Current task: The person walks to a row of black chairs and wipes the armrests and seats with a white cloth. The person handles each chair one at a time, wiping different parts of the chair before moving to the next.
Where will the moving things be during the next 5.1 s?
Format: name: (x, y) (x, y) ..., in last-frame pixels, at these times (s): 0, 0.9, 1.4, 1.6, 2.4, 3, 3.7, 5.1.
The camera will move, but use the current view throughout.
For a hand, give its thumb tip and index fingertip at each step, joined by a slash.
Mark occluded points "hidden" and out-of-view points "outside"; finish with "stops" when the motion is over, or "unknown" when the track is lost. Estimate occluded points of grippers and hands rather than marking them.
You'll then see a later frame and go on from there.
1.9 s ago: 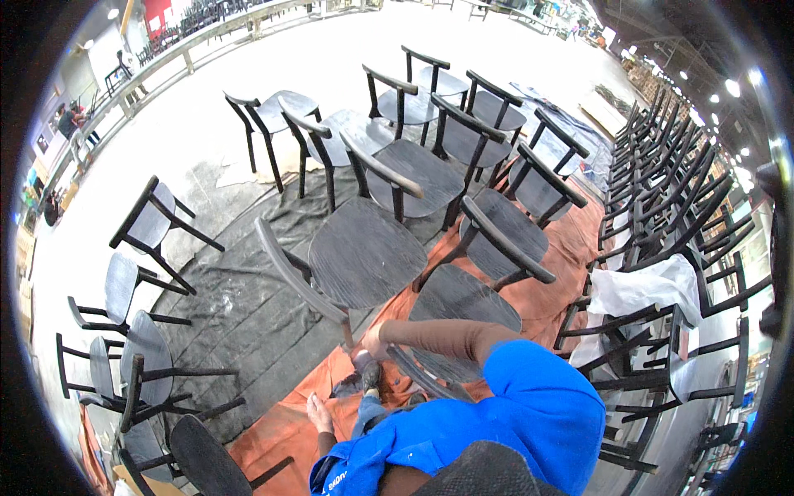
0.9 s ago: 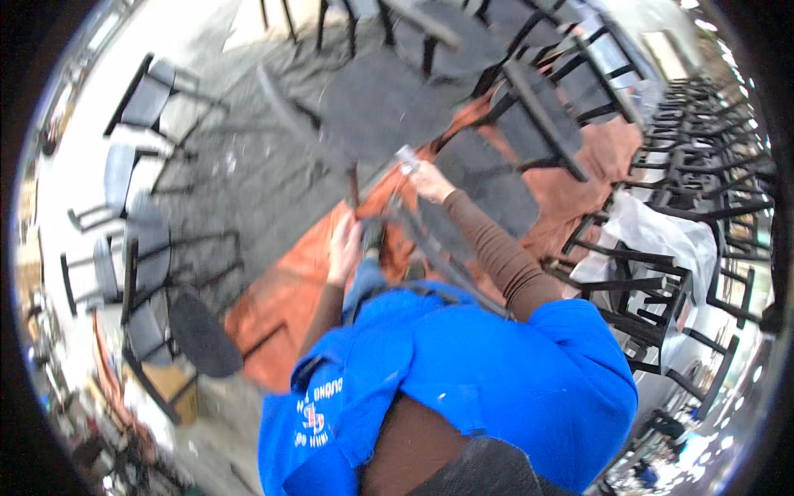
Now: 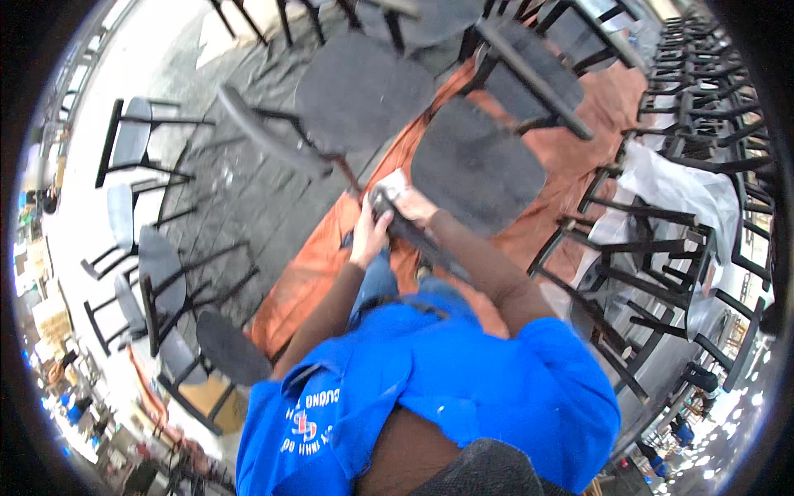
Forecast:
black wooden chair: (466, 184) (483, 184) (476, 189) (474, 192) (462, 205) (489, 235) (458, 257) (472, 218)
white cloth: (393, 185) (405, 207) (332, 241) (332, 279) (311, 343) (422, 313) (424, 280) (499, 164)
left hand: (387, 213)/(375, 191) (401, 204)/(405, 196) (324, 240)/(332, 234) (318, 280)/(326, 271) (301, 348)/(300, 336) (420, 314)/(426, 310) (432, 285)/(427, 272) (512, 189)/(507, 159)
right hand: (394, 203)/(389, 207) (410, 200)/(396, 198) (447, 261)/(443, 230) (446, 252)/(443, 218) (436, 240)/(434, 222) (499, 233)/(501, 224) (438, 242)/(438, 230) (546, 249)/(535, 233)

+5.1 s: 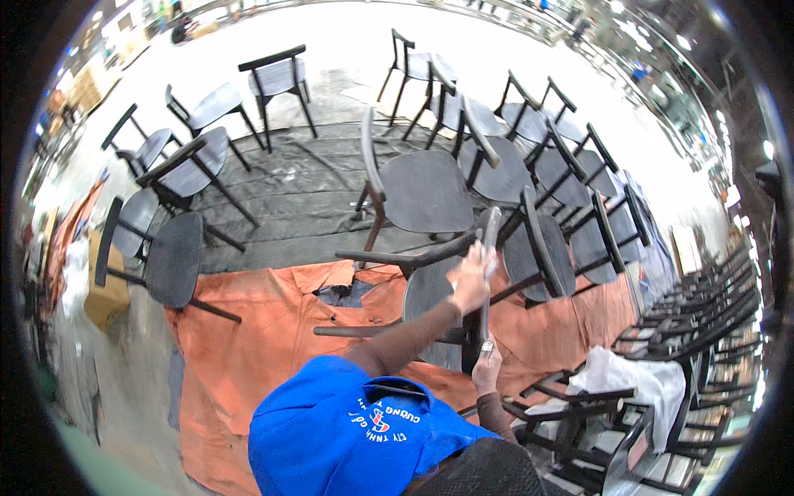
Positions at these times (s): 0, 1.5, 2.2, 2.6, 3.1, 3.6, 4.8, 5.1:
black wooden chair: (444, 298) (451, 291) (445, 285) (445, 291) (439, 283) (449, 304) (454, 289) (458, 287)
white cloth: (486, 260) (470, 280) (474, 305) (487, 326) (490, 298) (481, 241) (505, 208) (504, 213)
left hand: (486, 284)/(494, 259) (477, 276)/(480, 278) (479, 296)/(472, 271) (481, 320)/(490, 294) (490, 295)/(498, 271) (491, 252)/(488, 228) (507, 211)/(505, 198) (510, 213)/(513, 198)
right hand: (489, 341)/(485, 331) (495, 347)/(495, 337) (480, 344)/(479, 339) (484, 345)/(483, 336) (485, 341)/(483, 333) (469, 336)/(473, 329) (460, 360)/(477, 348) (463, 360)/(481, 350)

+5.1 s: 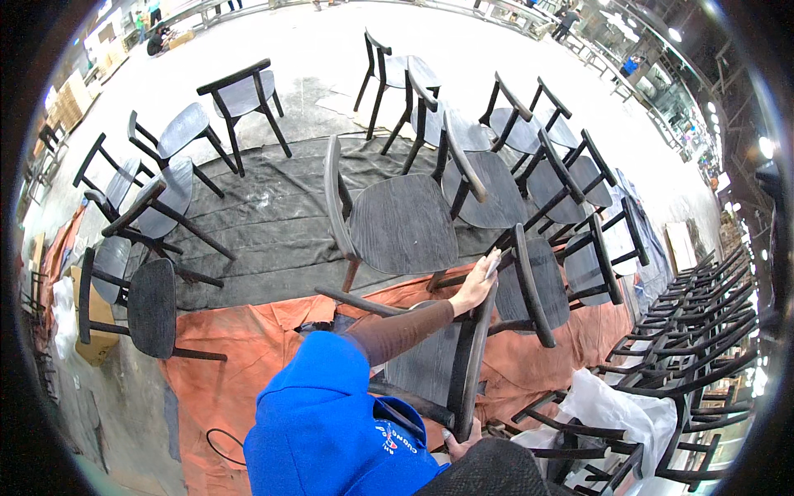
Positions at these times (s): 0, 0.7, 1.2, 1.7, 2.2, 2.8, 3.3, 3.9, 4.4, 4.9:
black wooden chair: (439, 352) (443, 362) (442, 355) (444, 357) (445, 368) (435, 366) (436, 362) (440, 357) (451, 372) (432, 374)
white cloth: (493, 263) (497, 270) (485, 260) (511, 273) (507, 330) (478, 381) (479, 393) (482, 381) (504, 288) (466, 426)
left hand: (500, 263)/(503, 245) (502, 270)/(502, 253) (491, 260)/(495, 267) (505, 285)/(509, 277) (500, 347)/(517, 320) (476, 384)/(489, 358) (471, 392)/(486, 370) (481, 387)/(492, 361) (503, 302)/(508, 278) (459, 442)/(467, 421)
right hand: (445, 429)/(464, 417) (451, 431)/(471, 419) (448, 430)/(466, 417) (451, 429)/(470, 416) (465, 426)/(477, 415) (478, 421)/(472, 406) (476, 412)/(469, 397) (475, 416)/(472, 405) (480, 417)/(467, 405) (479, 400)/(453, 398)

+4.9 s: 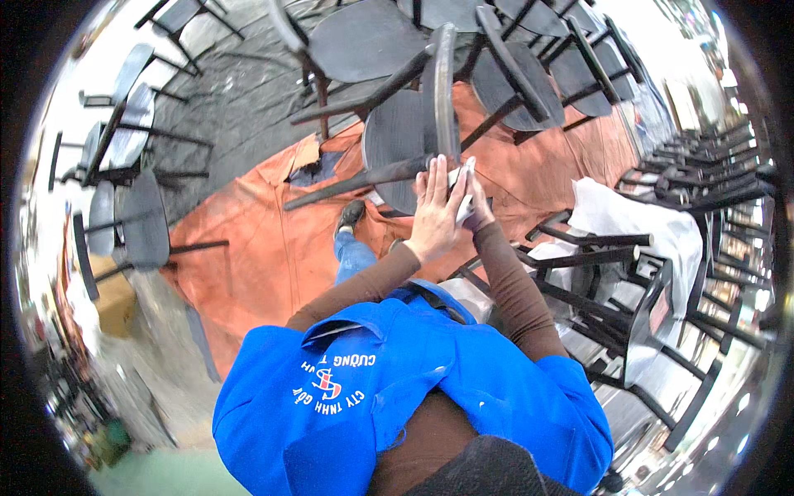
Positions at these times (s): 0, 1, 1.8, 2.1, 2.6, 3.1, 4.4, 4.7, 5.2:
black wooden chair: (409, 136) (409, 147) (399, 145) (399, 147) (393, 150) (395, 143) (421, 139) (419, 129) (435, 140)
white cloth: (462, 188) (455, 215) (442, 183) (441, 187) (437, 189) (414, 204) (458, 200) (469, 141) (462, 83)
left hand: (459, 214)/(460, 177) (446, 227)/(441, 194) (438, 214)/(426, 182) (441, 212)/(424, 178) (433, 220)/(420, 184) (420, 208)/(422, 202) (453, 217)/(460, 183) (462, 147)/(461, 110) (460, 94)/(466, 70)
right hand: (471, 159)/(442, 165) (452, 133)/(435, 137) (445, 132)/(430, 138) (441, 135)/(433, 133) (431, 129)/(427, 129) (437, 131)/(422, 137) (470, 165)/(446, 165) (487, 166)/(458, 166) (483, 172)/(447, 168)

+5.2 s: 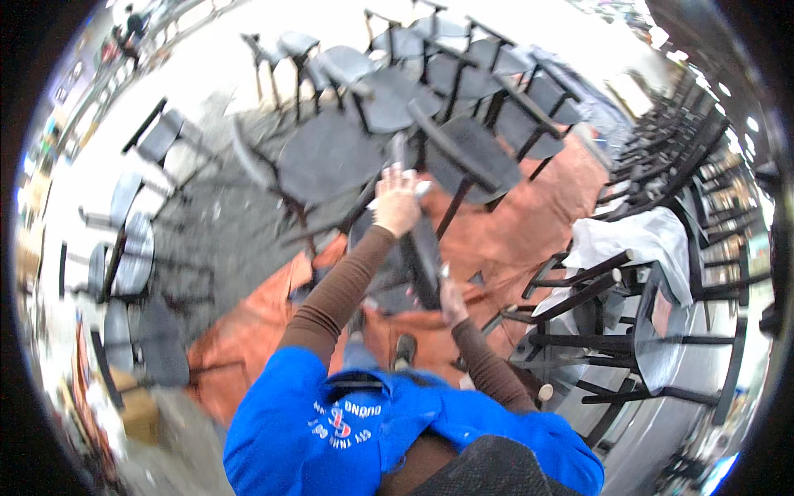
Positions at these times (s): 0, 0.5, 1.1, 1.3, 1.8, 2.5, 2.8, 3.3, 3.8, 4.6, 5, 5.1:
black wooden chair: (399, 248) (391, 233) (401, 246) (410, 249) (402, 239) (402, 232) (400, 237) (393, 237) (385, 241) (402, 277) (383, 327) (369, 337)
white cloth: (409, 188) (440, 252) (485, 306) (458, 327) (457, 307) (431, 284) (421, 283) (404, 229) (386, 195) (469, 307) (417, 245) (391, 265)
left hand: (410, 199)/(409, 175) (442, 246)/(443, 250) (450, 262)/(436, 253) (458, 257)/(441, 254) (452, 255)/(438, 254) (409, 228)/(406, 215) (401, 246)/(412, 272) (416, 261)/(418, 272) (405, 263)/(408, 280) (406, 245)/(388, 233) (396, 320)/(362, 290) (383, 354)/(349, 318)
right hand: (447, 265)/(416, 270) (455, 269)/(434, 258) (482, 303)/(478, 292) (458, 326)/(456, 312) (456, 306)/(457, 294) (429, 308)/(428, 279) (424, 287)/(424, 261) (403, 228)/(408, 203) (391, 198)/(390, 171) (479, 305)/(473, 296) (424, 253)/(405, 248) (391, 272)/(363, 258)

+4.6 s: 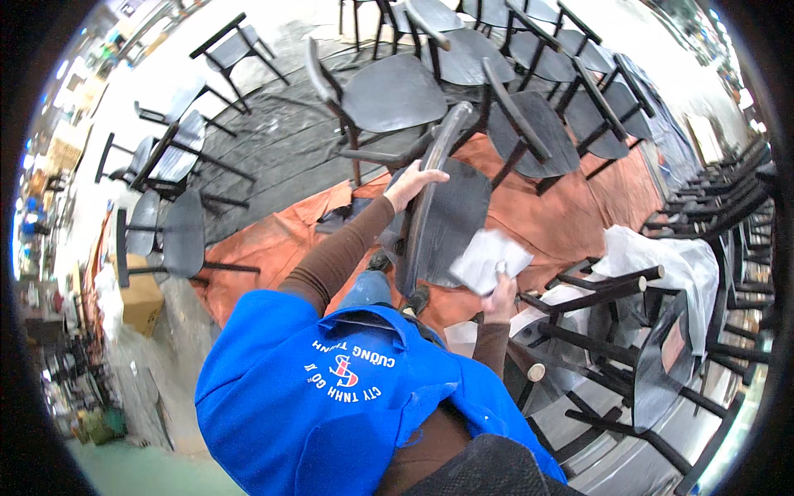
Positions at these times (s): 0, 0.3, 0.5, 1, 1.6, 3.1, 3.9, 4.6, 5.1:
black wooden chair: (434, 213) (400, 254) (384, 257) (296, 306) (240, 338) (194, 371) hidden hidden hidden
white cloth: (490, 262) (456, 181) (425, 188) (277, 251) (191, 318) (361, 282) (475, 363) (648, 376) (657, 381)
left hand: (445, 176)/(432, 166) (414, 243)/(391, 211) (390, 275)/(371, 234) (293, 342)/(283, 308) (234, 402)/(224, 379) (228, 341)/(226, 335) (270, 286)/(273, 284) (371, 242)/(374, 240) (389, 216)/(390, 217)
right hand: (500, 262)/(497, 253) (461, 190)/(444, 182) (423, 194)/(400, 176) (268, 259)/(260, 250) (190, 332)/(185, 333) (356, 288)/(360, 289) (481, 372)/(482, 365) (644, 388)/(647, 379) (653, 383)/(652, 378)

